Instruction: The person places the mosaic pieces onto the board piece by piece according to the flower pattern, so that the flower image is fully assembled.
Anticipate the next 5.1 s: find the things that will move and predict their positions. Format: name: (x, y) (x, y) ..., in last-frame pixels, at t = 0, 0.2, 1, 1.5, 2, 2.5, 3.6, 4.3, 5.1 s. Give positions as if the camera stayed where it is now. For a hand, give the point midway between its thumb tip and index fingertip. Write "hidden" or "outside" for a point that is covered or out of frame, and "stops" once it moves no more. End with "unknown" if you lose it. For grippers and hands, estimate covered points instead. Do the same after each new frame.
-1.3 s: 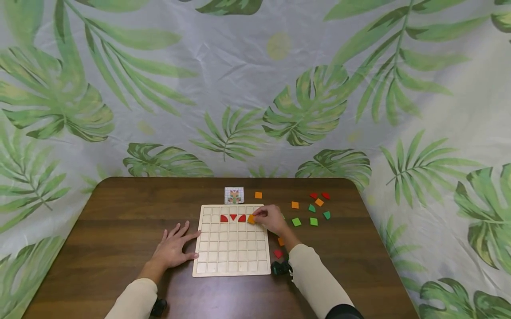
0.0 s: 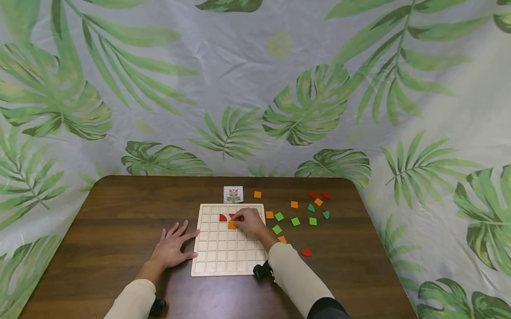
orange square tile: (269, 214) (269, 214) (269, 214) (269, 214) (269, 214) (269, 215) (270, 214) (266, 217) (247, 222)
right hand: (236, 221) (235, 222) (236, 222) (265, 211) (272, 213) (271, 214) (272, 214) (269, 215) (251, 218)

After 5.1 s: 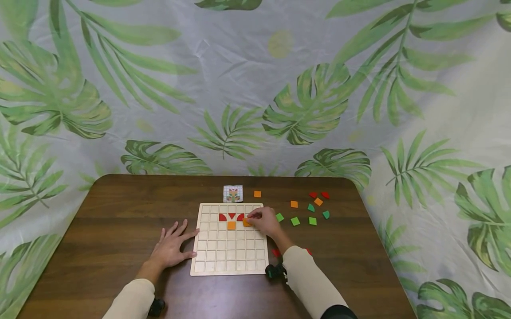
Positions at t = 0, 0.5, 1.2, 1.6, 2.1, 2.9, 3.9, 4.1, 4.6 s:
orange square tile: (294, 204) (294, 204) (294, 204) (294, 204) (294, 204) (294, 204) (289, 207) (284, 206) (260, 212)
right hand: (250, 218) (247, 219) (244, 222) (248, 220) (281, 204) (296, 204) (292, 207) (288, 206) (264, 211)

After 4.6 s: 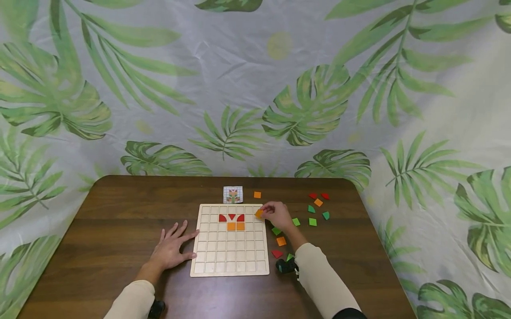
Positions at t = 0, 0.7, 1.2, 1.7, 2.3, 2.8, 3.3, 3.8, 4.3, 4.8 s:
orange square tile: (259, 213) (232, 221) (225, 224) stops
right hand: (264, 212) (238, 219) (229, 221) (226, 223) (225, 224) (226, 224) (255, 224) (281, 232) (283, 240) (283, 240)

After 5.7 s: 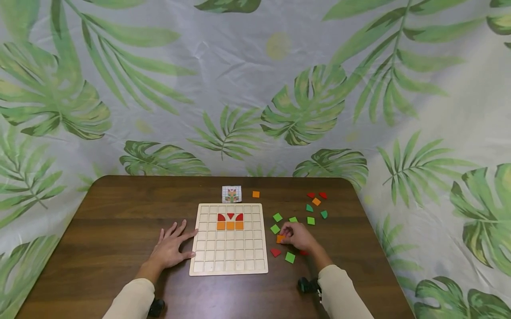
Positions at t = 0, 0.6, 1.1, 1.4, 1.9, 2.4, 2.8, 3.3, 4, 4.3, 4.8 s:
orange square tile: (281, 238) (257, 230) (237, 230) (232, 232) stops
right hand: (283, 237) (260, 228) (241, 228) (237, 229) (234, 231) (233, 232) (232, 233) (246, 227) (295, 206) (305, 205) (308, 207)

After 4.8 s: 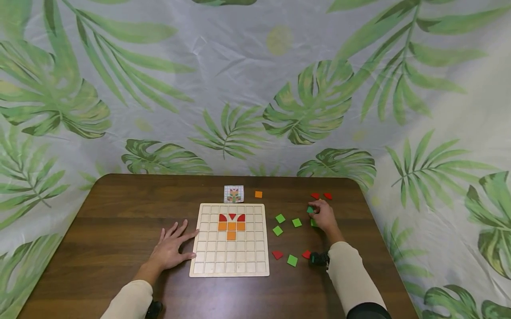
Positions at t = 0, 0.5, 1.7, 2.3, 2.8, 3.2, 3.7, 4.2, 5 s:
teal quarter-circle tile: (310, 210) (310, 209) (309, 210) (289, 215) (269, 222) (254, 229) (243, 232) (240, 235) (240, 235)
right hand: (312, 208) (309, 207) (312, 209) (293, 214) (273, 220) (257, 226) (248, 230) (246, 231) (244, 233)

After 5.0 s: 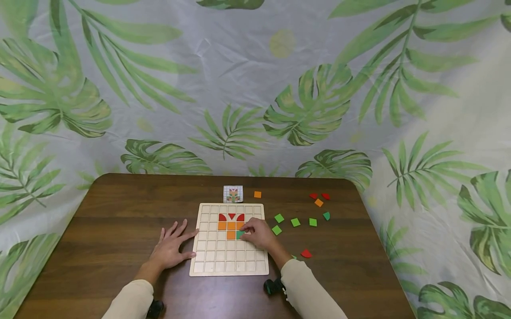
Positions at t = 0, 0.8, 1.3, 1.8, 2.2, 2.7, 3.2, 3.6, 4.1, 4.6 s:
teal quarter-circle tile: (327, 215) (327, 215) (327, 215) (327, 215) (327, 214) (327, 214) (328, 214) (330, 215) (328, 214) (315, 213)
right hand: (243, 233) (244, 232) (273, 221) (322, 211) (330, 212) (329, 214) (329, 215) (331, 215) (328, 212) (315, 211)

